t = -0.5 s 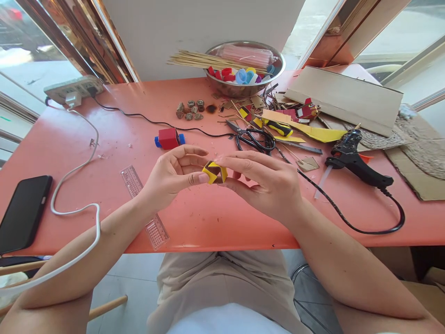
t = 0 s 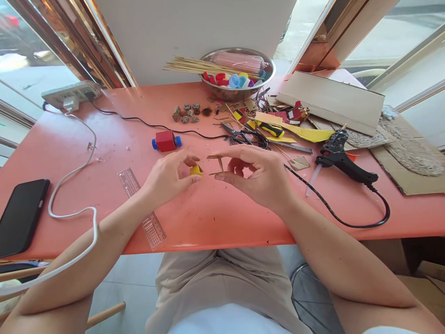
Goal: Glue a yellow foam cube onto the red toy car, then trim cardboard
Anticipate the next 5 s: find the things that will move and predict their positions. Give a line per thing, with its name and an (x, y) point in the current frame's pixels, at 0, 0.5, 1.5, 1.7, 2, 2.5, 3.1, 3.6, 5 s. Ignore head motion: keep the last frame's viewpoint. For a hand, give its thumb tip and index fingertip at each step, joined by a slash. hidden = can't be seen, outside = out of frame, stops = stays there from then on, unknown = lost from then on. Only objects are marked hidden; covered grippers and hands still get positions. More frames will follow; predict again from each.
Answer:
folded yellow cardboard cube half: (196, 171) (201, 184) stops
folded yellow cardboard cube half: (218, 165) (210, 170) (212, 176) (212, 180) (216, 178) (212, 177) (213, 174) (209, 173) (224, 171)
left hand: (202, 175)/(198, 163) (215, 170)/(202, 160) (204, 171)/(203, 175) (203, 173)/(204, 178) (215, 172)/(206, 175) (223, 176)/(206, 178) (220, 172)/(205, 172) (221, 171)/(202, 173) (206, 179)/(197, 167)
right hand: (209, 173)/(205, 159) (201, 186)/(197, 166) (210, 168)/(211, 178) (202, 178)/(209, 179) (202, 180)/(214, 181) (201, 175)/(209, 178) (202, 176)/(200, 172) (204, 179)/(199, 171) (211, 163)/(228, 176)

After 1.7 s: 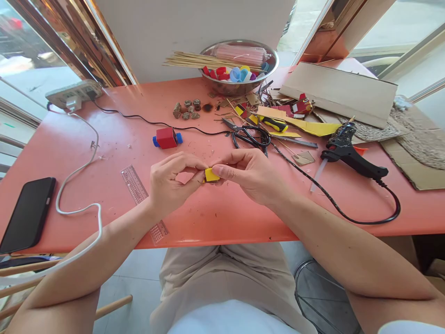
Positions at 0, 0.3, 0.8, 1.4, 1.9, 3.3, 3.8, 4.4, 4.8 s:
folded yellow cardboard cube half: (202, 181) (202, 181) (202, 181) (202, 181) (202, 181) (202, 181) (203, 168) (206, 170) (207, 170)
folded yellow cardboard cube half: (212, 175) (216, 174) (212, 173) (213, 170) (209, 169) (224, 167) (225, 183) stops
left hand: (203, 169)/(205, 174) (215, 168)/(207, 172) (223, 172)/(207, 175) (221, 167)/(206, 169) (221, 166)/(203, 169) (207, 176)/(199, 163) (210, 175)/(209, 166) (220, 172)/(211, 182) (221, 167)/(207, 186)
right hand: (201, 174)/(210, 175) (202, 175)/(214, 177) (201, 171)/(210, 174) (203, 172)/(201, 169) (205, 175)/(200, 168) (212, 159)/(229, 172) (210, 167)/(210, 161) (210, 169)/(200, 170) (205, 173)/(198, 168)

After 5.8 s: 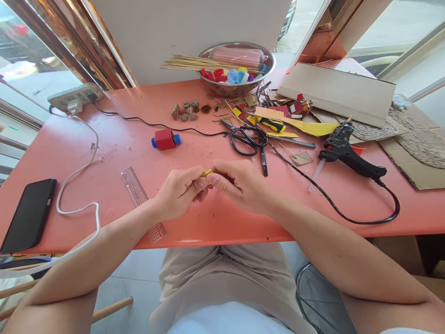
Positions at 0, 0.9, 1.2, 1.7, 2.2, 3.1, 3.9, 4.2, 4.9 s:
folded yellow cardboard cube half: (207, 174) (207, 174) (207, 173) (211, 175) (203, 163) (195, 159) (202, 160) (202, 162) (199, 160)
folded yellow cardboard cube half: (222, 183) (222, 183) (222, 183) (222, 183) (222, 183) (222, 183) (216, 168) (217, 159) (208, 160)
left hand: (218, 176)/(200, 193) (219, 187)/(199, 204) (212, 173)/(196, 197) (206, 164)/(207, 171) (214, 176)/(205, 161) (193, 147)/(199, 148) (204, 162)/(204, 152) (205, 163)/(207, 154) (199, 159)/(203, 154)
right hand: (197, 175)/(222, 183) (197, 178)/(206, 206) (195, 179)/(205, 201) (204, 180)/(223, 193) (200, 172)/(206, 158) (213, 167)/(210, 166) (223, 161)/(221, 168) (216, 159)/(221, 162) (215, 163)/(217, 151)

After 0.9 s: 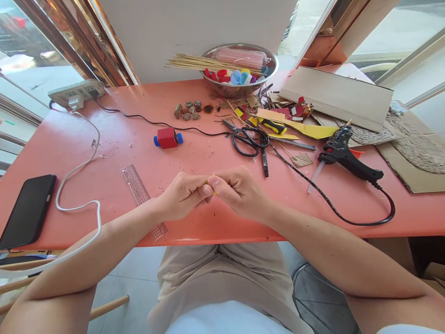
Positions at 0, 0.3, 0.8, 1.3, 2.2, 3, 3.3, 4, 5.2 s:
folded yellow cardboard cube half: (211, 173) (211, 172) (215, 174) (206, 162) (198, 158) (205, 159) (206, 161) (202, 159) (204, 162)
folded yellow cardboard cube half: (224, 182) (224, 182) (224, 182) (224, 182) (224, 182) (221, 168) (221, 159) (212, 159) (208, 160)
left hand: (222, 186)/(201, 203) (216, 172)/(198, 196) (211, 163)/(209, 171) (218, 175)/(208, 161) (197, 146)/(202, 147) (208, 161)/(207, 151) (209, 162)/(210, 153) (203, 158)/(206, 153) (203, 158)/(205, 155)
right hand: (200, 177)/(208, 204) (200, 177)/(208, 199) (209, 178)/(225, 193) (204, 171)/(209, 157) (215, 167)/(213, 165) (228, 161)/(224, 168) (220, 158)/(224, 162) (217, 163)/(220, 151) (213, 165)/(206, 169)

